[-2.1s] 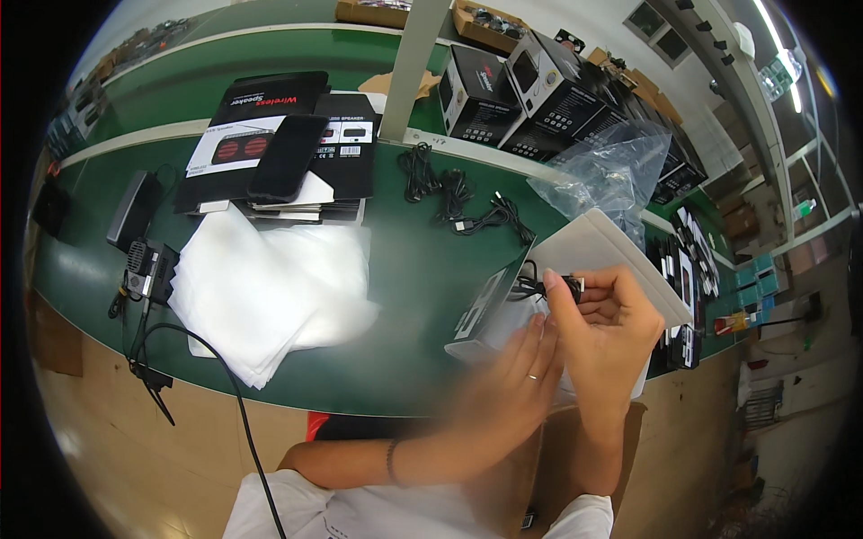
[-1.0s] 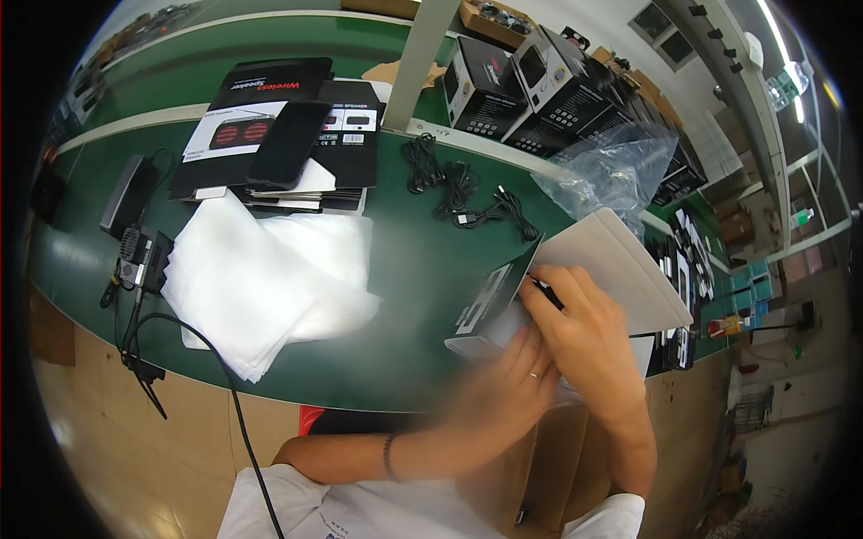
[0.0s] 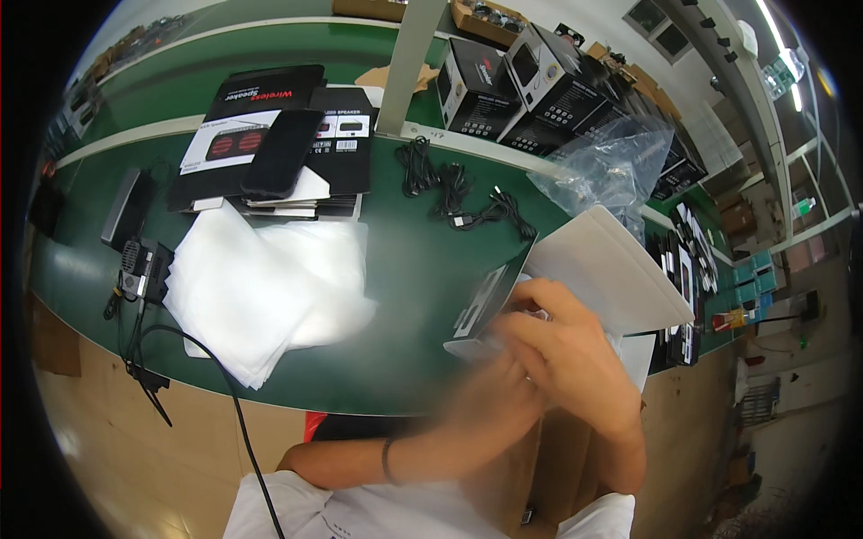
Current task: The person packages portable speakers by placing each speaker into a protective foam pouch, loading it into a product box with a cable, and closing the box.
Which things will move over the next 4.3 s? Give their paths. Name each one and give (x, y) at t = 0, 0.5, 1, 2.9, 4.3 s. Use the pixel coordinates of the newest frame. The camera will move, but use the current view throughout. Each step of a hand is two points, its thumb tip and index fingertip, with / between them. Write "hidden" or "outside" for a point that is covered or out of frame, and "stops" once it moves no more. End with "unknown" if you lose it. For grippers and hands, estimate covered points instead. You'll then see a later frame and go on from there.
black Wireless Speaker product box: (553, 288) (552, 288) (573, 301) (544, 338) (545, 337)
left hand: (525, 403)/(537, 370) (517, 410)/(528, 381) (522, 394)/(545, 338) (482, 348)/(536, 336) (506, 373)/(542, 350)
right hand: (515, 338)/(502, 320) (503, 358)/(498, 330) (576, 372)/(585, 347) (556, 396)/(569, 364) (555, 394)/(570, 363)

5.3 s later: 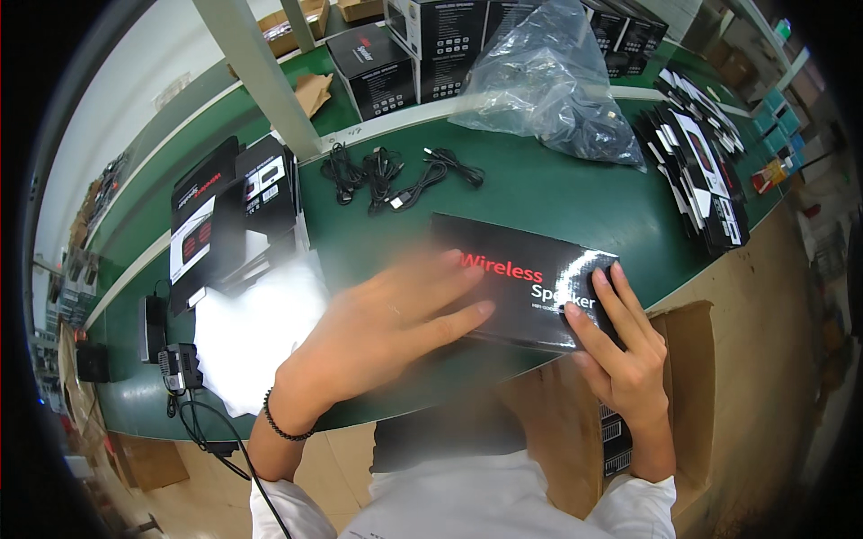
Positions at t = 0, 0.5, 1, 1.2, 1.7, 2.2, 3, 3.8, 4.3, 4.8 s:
black Wireless Speaker product box: (519, 286) (518, 283) (522, 285) (514, 287) (508, 292) (509, 291) (505, 292) (514, 279) (422, 38) (376, 35)
left hand: (428, 329)/(485, 305) (433, 328)/(487, 307) (438, 337)/(484, 310) (428, 334)/(476, 311) (425, 334)/(465, 310) (422, 333)/(464, 308) (416, 331)/(461, 310) (437, 324)/(488, 303) (410, 295)/(386, 251) (431, 313)/(430, 278)
right hand: (571, 347)/(567, 308) (577, 346)/(572, 309) (574, 353)/(574, 308) (583, 356)/(603, 320) (585, 360)/(618, 332) (601, 362)/(628, 343) (591, 367)/(598, 357) (543, 346)/(536, 252) (427, 69)/outside (346, 21)/outside

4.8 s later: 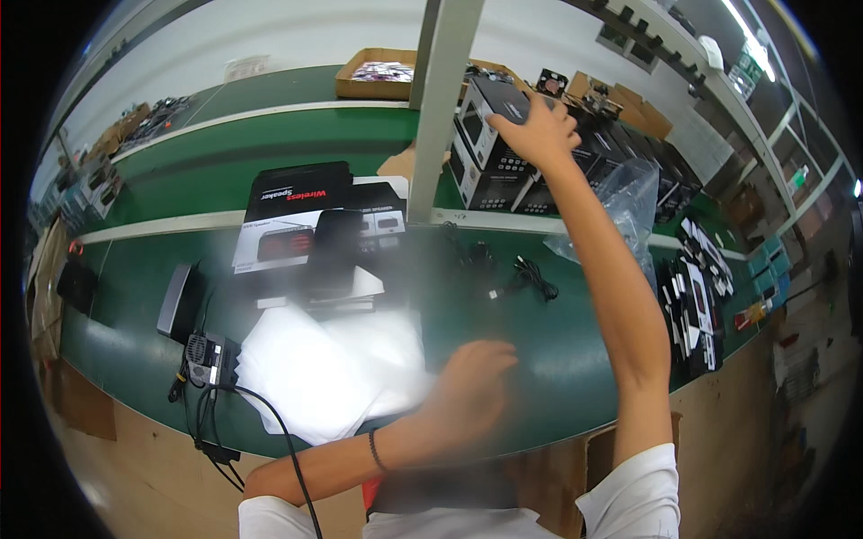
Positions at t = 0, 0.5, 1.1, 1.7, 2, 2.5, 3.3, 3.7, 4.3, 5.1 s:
black portable speaker with strap: hidden hidden outside outside (614, 508) (609, 348) (573, 300) stops
left hand: (496, 386)/(510, 361) (507, 449)/(539, 406) (484, 427)/(530, 389) (492, 431)/(538, 395) (517, 440)/(550, 396) (558, 379)/(595, 333) (526, 340)/(563, 308) (518, 335)/(555, 296) (528, 338)/(556, 295) (528, 334)/(559, 296)
right hand: (490, 123)/(528, 98) (656, 478)/(664, 474) (536, 527)/outside (520, 537)/outside (595, 521)/(615, 519) (560, 396)/(604, 334) (600, 303)/(549, 257) (600, 300)/(558, 247) (561, 385)/(631, 328) (546, 339)/(577, 297)

